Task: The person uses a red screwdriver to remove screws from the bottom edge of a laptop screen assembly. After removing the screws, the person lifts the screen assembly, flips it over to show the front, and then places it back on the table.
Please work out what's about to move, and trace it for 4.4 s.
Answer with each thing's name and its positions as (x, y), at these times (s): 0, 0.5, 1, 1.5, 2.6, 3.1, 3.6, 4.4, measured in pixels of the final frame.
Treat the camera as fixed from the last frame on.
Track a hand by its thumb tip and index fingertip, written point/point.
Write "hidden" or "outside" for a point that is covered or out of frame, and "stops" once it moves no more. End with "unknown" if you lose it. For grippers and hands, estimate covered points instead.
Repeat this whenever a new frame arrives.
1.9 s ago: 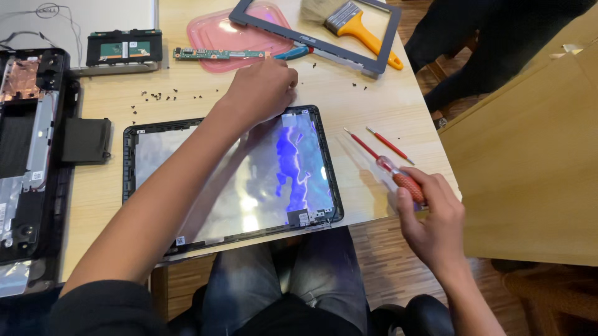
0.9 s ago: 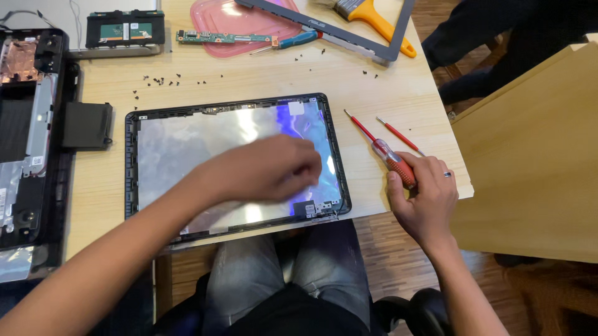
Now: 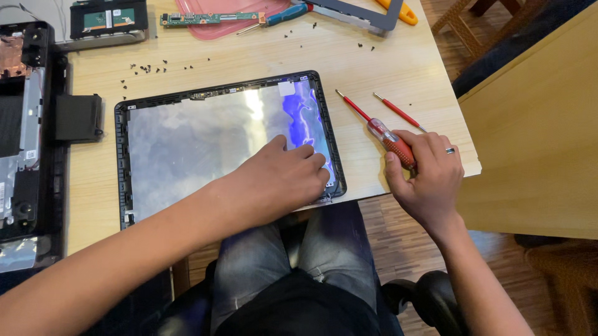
red screwdriver with orange and clear handle: (379, 132) (378, 131) (378, 131) (386, 133) (354, 173) (342, 169) (336, 169) (309, 162)
black laptop screen lid with foil lining: (229, 149) (226, 150) (226, 151) (227, 149) (214, 152) stops
left hand: (305, 188)/(306, 177) (316, 182)/(307, 179) (313, 184)/(304, 182) (308, 189)/(299, 188) (300, 184)/(307, 194) (296, 186)/(308, 194) (292, 182)/(304, 194) (298, 194)/(301, 200)
right hand: (387, 152)/(394, 133) (387, 152)/(394, 131) (386, 152)/(393, 131) (399, 149)/(405, 130) (354, 169)/(364, 163) (334, 162)/(350, 159) (323, 163)/(336, 171) (307, 161)/(307, 141)

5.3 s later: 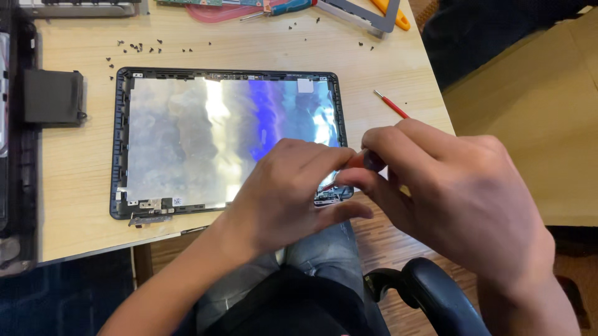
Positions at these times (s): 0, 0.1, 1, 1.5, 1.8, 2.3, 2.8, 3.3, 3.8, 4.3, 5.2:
red screwdriver with orange and clear handle: (363, 161) (362, 166) (345, 180) (351, 175) (348, 179) (354, 180) (360, 181) (352, 174) (346, 179) (347, 181) (348, 189)
left hand: (374, 212)/(359, 165) (359, 183)/(354, 174) (341, 195)/(344, 181) (352, 194)/(350, 179) (342, 197)/(365, 155) (330, 198)/(360, 169) (351, 194)/(362, 174) (347, 193)/(351, 157) (374, 206)/(358, 157) (352, 188)/(352, 172) (329, 190)/(325, 160)
right hand: (347, 176)/(385, 167) (332, 175)/(407, 182) (368, 202)/(349, 169) (346, 206)/(373, 166) (398, 191)/(384, 180) (413, 208)/(349, 176) (354, 198)/(422, 190) (423, 170)/(379, 161) (367, 178)/(395, 178) (369, 206)/(377, 166) (376, 213)/(402, 195)

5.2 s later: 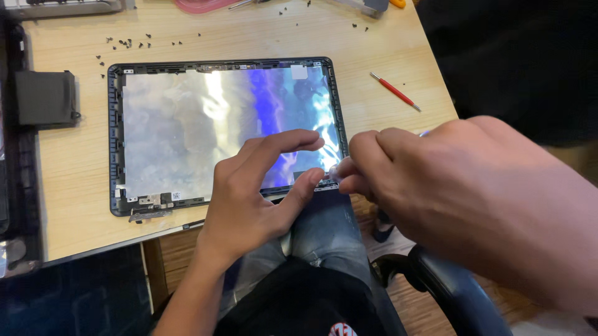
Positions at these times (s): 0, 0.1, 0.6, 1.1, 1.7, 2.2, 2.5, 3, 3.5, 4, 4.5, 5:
red screwdriver with orange and clear handle: (342, 170) (348, 161) (462, 116) (460, 101) (458, 91) (460, 86) (453, 88) (434, 100) (432, 105) (429, 110) (425, 112) (422, 111)
black laptop screen lid with foil lining: (227, 132) (227, 132) (232, 128) (234, 115) (254, 111) stops
left hand: (320, 170)/(315, 140) (315, 176)/(311, 143) (297, 180)/(288, 159) (251, 181)/(251, 169) (296, 18)/(294, 16) (289, 20)/(288, 13) (344, 62)/(340, 57) (220, 95)/(238, 96) (160, 186)/(166, 185) (165, 193)/(173, 191) (162, 193)/(167, 185) (168, 181)/(163, 182)
right hand: (371, 192)/(397, 172) (367, 171)/(410, 177) (514, 130)/(530, 99) (462, 153)/(439, 121) (424, 105)/(429, 106) (427, 103)/(432, 102) (425, 104)/(429, 104) (410, 112)/(421, 113) (409, 114)/(419, 113) (405, 116)/(413, 119) stops

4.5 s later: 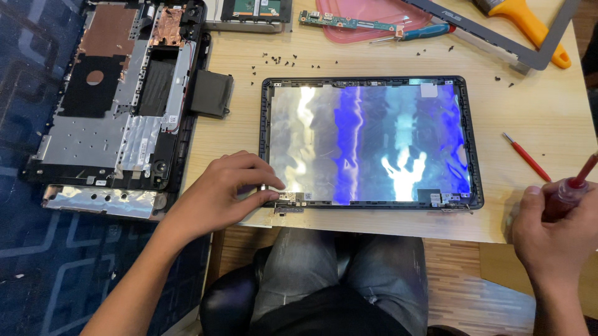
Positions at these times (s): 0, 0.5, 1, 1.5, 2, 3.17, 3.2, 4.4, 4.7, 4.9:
red screwdriver with orange and clear handle: (570, 191) (565, 189) (561, 191) (550, 188) stops
left hand: (279, 196)/(284, 190) (284, 186)/(279, 185) (277, 192)/(269, 190) (270, 197)/(271, 198) (272, 202)/(276, 197) (278, 190)/(277, 199) (279, 190)/(275, 201) (287, 205)/(272, 218) (284, 208)/(270, 221) (285, 215)/(271, 218)
right hand: (538, 189)/(551, 192) (533, 190)/(552, 195) (529, 191)/(553, 199) (532, 189)/(549, 189) (529, 189)/(547, 191) (527, 189)/(534, 207) (526, 189)/(534, 211) (532, 190)/(530, 211) (533, 191)/(542, 198) (533, 189)/(545, 197)

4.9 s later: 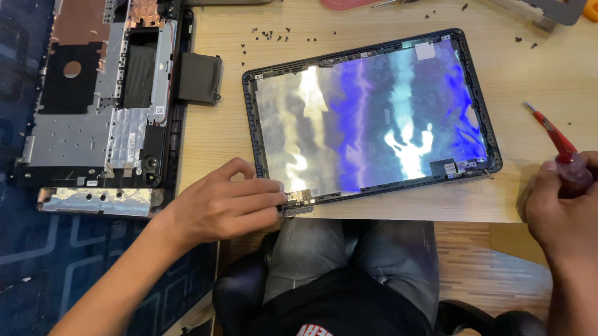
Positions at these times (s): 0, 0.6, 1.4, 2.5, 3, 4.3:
red screwdriver with orange and clear handle: (568, 163) (503, 180) (288, 171) (274, 162) (275, 159) (239, 166)
black laptop screen lid with foil lining: (369, 120) (351, 128) (336, 130) (329, 128) (326, 126) (264, 152)
left hand: (283, 209)/(268, 213) (289, 225)/(270, 190) (274, 211)/(261, 186) (273, 206)/(267, 182) (273, 206)/(266, 180) (238, 160)/(245, 137)
right hand: (553, 163)/(567, 171) (511, 207)/(552, 186) (276, 171)/(288, 156) (262, 166)/(273, 150) (262, 161)/(274, 148) (262, 171)/(257, 165)

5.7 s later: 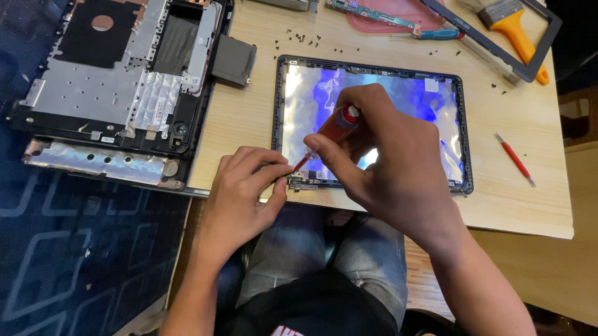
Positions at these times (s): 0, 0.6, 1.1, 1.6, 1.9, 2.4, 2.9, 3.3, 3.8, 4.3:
red screwdriver with orange and clear handle: (329, 134) (328, 136) (325, 146) (329, 146) (326, 156) (311, 161) (317, 167) (297, 156) (286, 136) hidden
left hand: (284, 179)/(292, 171) (287, 180)/(292, 169) (286, 181)/(295, 169) (286, 181)/(296, 170) (286, 181)/(296, 171) (303, 171)/(306, 151) (318, 181)/(318, 151) (287, 172)/(292, 139) (288, 166)/(295, 141) (288, 161)/(296, 134)
right hand: (310, 143)/(338, 115) (307, 148)/(335, 120) (307, 160)/(324, 127) (308, 163)/(336, 133) (300, 175)/(326, 146) (280, 187)/(333, 166) (309, 182)/(335, 165) (294, 168)/(292, 148) (256, 142)/(316, 139) (286, 136)/(317, 140)

